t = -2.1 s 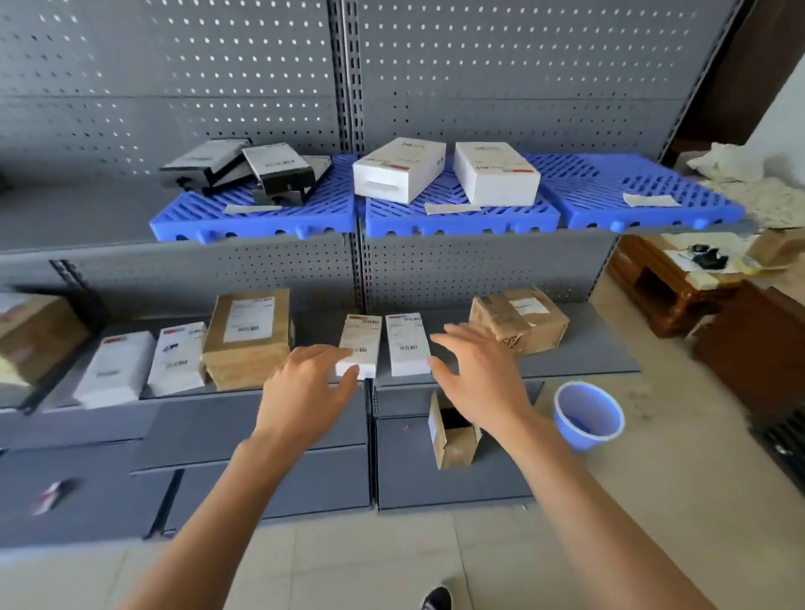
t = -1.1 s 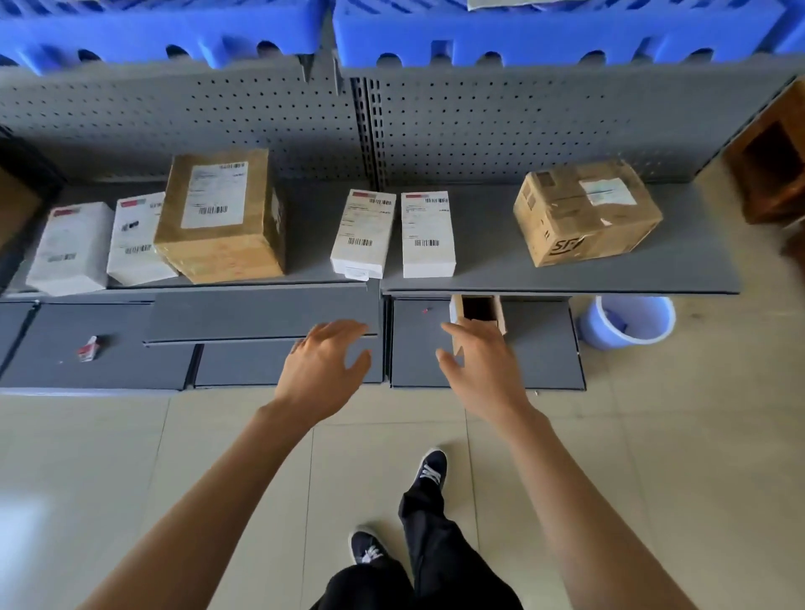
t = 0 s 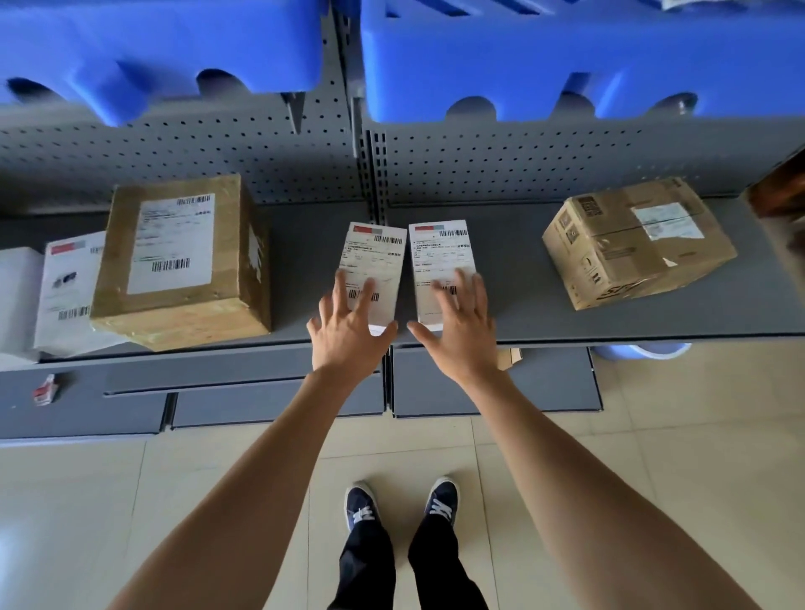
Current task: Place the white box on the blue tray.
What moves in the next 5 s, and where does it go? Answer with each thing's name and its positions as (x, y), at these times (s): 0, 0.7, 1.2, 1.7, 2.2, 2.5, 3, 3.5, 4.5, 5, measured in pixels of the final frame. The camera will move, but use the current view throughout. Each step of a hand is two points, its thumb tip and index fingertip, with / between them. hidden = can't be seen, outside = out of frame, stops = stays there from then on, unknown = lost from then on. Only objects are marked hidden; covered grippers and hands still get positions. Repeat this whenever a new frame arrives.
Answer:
white box with red-marked shipping label: (371, 274) (371, 288) (368, 312) (369, 357) (467, 487) (497, 593) hidden hidden outside outside
white box with red-marked shipping label: (443, 270) (445, 308) (452, 347) (504, 397) (676, 532) outside hidden hidden hidden hidden
left hand: (398, 324)/(370, 281) (389, 346)/(366, 296) (372, 376)/(366, 320) (374, 441)/(370, 380) outside/(479, 557) outside unknown
right hand: (413, 322)/(436, 287) (423, 363)/(439, 331) (432, 405)/(447, 366) (482, 459)/(512, 415) outside/(691, 571) outside unknown

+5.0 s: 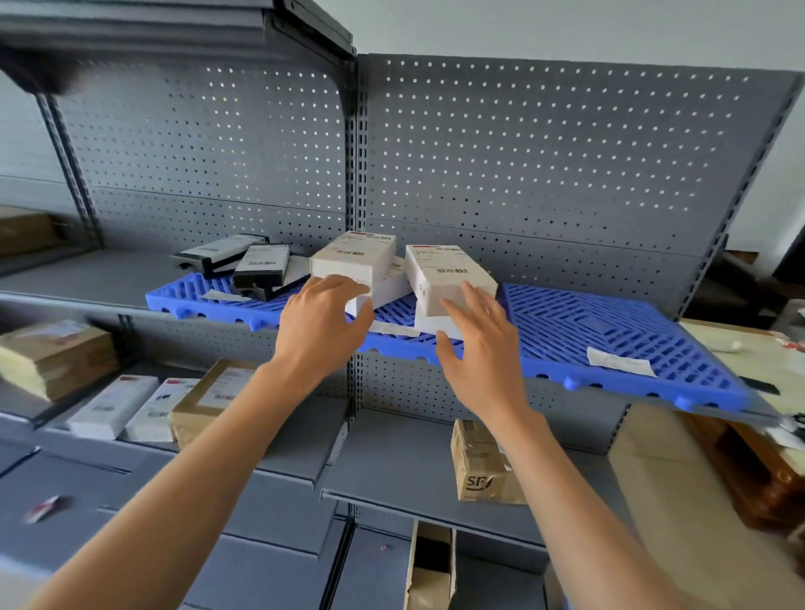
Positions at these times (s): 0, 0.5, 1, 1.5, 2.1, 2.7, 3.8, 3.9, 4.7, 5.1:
white box with red-gray stripe: (113, 405) (113, 405) (113, 405) (113, 405) (113, 405) (113, 405) (116, 398) (115, 399) (108, 406) (92, 414)
white box with product picture: (160, 410) (160, 410) (160, 410) (160, 410) (160, 410) (160, 410) (165, 402) (165, 402) (160, 415) (144, 425)
left hand: (368, 301)/(367, 287) (352, 402)/(349, 391) (219, 451)/(221, 434) outside/(3, 476) outside (43, 457)/(47, 441) (113, 428)/(118, 404) (113, 428)/(117, 406) (94, 443)/(106, 415) (68, 453)/(88, 424)
right hand: (442, 337)/(447, 307) (410, 393)/(407, 372) (273, 446)/(270, 430) (72, 471)/(84, 456) (42, 478)/(52, 467) (95, 448)/(104, 439) (127, 426)/(152, 409) (126, 430)/(151, 410) (119, 443)/(143, 423) (100, 456)/(128, 431)

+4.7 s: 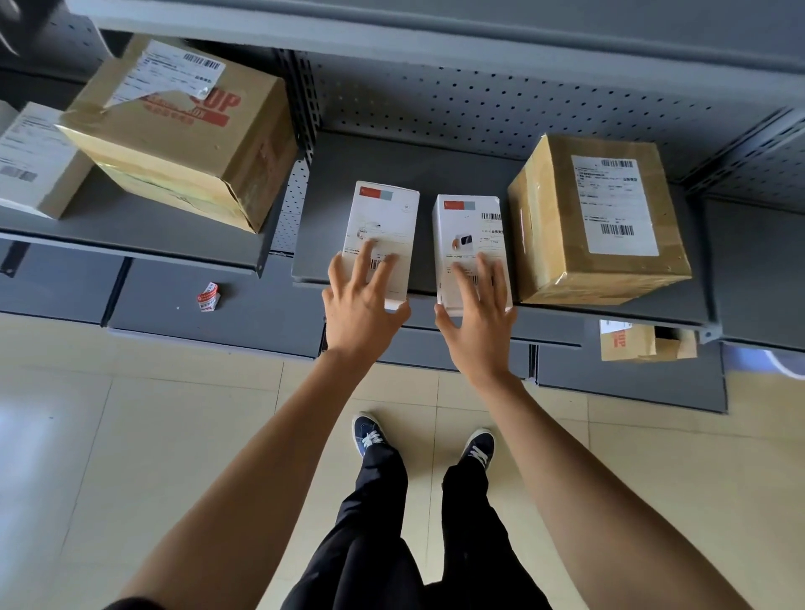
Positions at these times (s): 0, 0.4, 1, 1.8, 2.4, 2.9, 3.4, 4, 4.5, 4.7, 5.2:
white box with red-gray stripe: (379, 243) (377, 264) (414, 359) outside hidden hidden hidden hidden hidden hidden hidden
white box with product picture: (472, 252) (470, 276) (582, 386) outside hidden hidden hidden hidden hidden hidden hidden
left hand: (404, 307)/(393, 261) (391, 331)/(390, 284) (435, 450)/(440, 404) outside unknown
right hand: (440, 304)/(458, 269) (442, 332)/(457, 291) (558, 469)/(587, 416) outside unknown

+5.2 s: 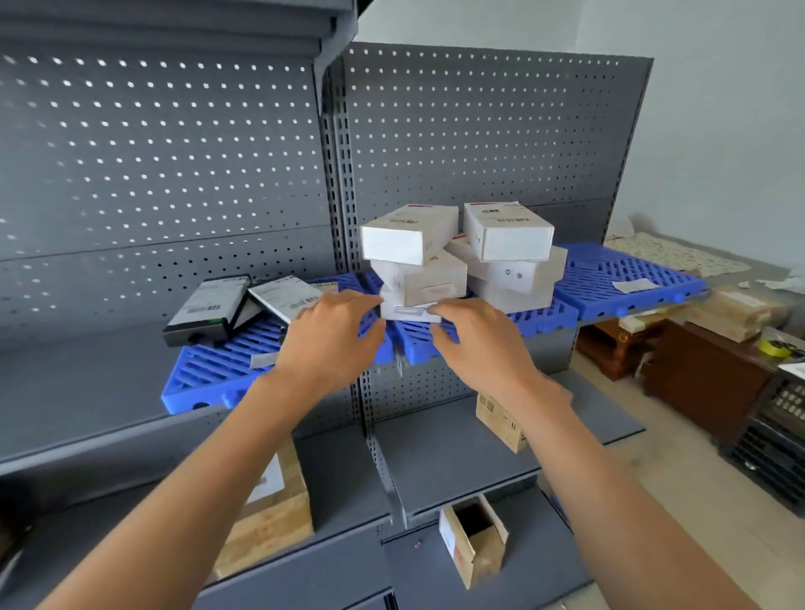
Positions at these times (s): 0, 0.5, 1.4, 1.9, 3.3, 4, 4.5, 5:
left hand: (379, 317)/(379, 293) (16, 606)/(48, 549) outside outside outside outside outside outside
right hand: (438, 324)/(436, 318) (168, 535)/(161, 497) outside outside outside outside outside outside

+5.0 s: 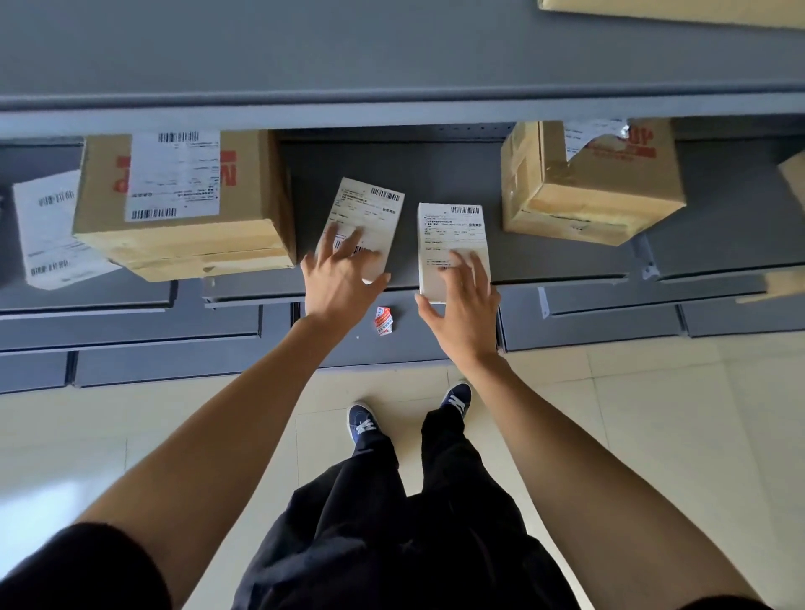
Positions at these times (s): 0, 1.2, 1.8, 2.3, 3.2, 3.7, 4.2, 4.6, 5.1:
flat white box with barcode label: (360, 229) (405, 277) (757, 516) outside outside outside outside outside outside
flat white box with barcode label: (453, 250) (530, 330) outside outside outside outside outside outside outside
left hand: (381, 278)/(374, 261) (401, 332)/(414, 306) (701, 577)/(721, 542) outside outside outside outside outside outside
right hand: (422, 294)/(443, 277) (490, 378)/(516, 347) outside outside outside outside outside outside outside

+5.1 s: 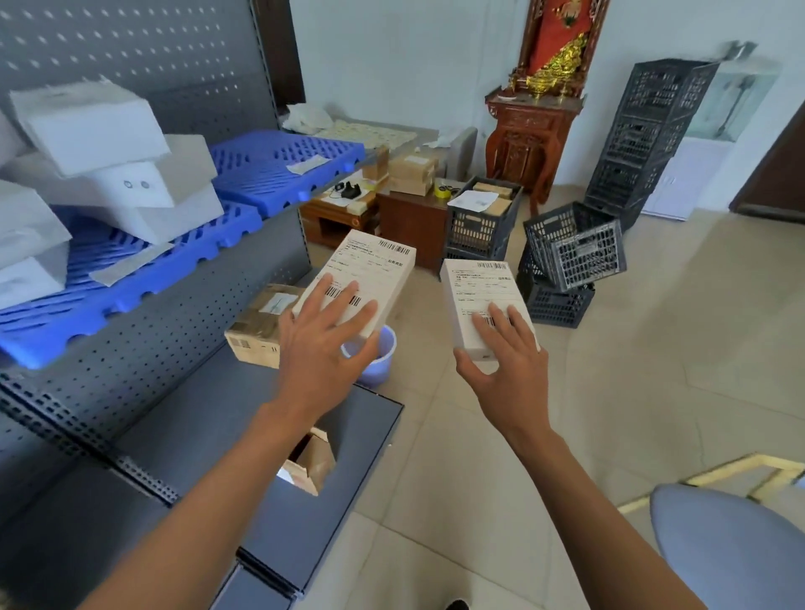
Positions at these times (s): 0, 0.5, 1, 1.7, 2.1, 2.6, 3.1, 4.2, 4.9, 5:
flat white box with barcode label: (356, 285) (353, 202) (304, 152) (233, 128) (219, 160) (228, 158) (223, 161) (223, 161) hidden hidden
flat white box with barcode label: (487, 308) (460, 220) (397, 154) (325, 110) (312, 112) (316, 119) (318, 120) hidden hidden hidden
left hand: (374, 334)/(370, 309) (382, 235)/(375, 217) (336, 174)/(327, 159) (273, 134)/(260, 127) (257, 151)/(237, 143) (267, 155)/(247, 144) (290, 166)/(270, 163) outside unknown
right hand: (459, 353)/(475, 317) (445, 261)/(451, 232) (390, 187)/(389, 164) (324, 136)/(318, 115) (306, 134)/(297, 119) (316, 137)/(302, 125) (315, 151)/(303, 146) (176, 521)/(130, 522) unknown

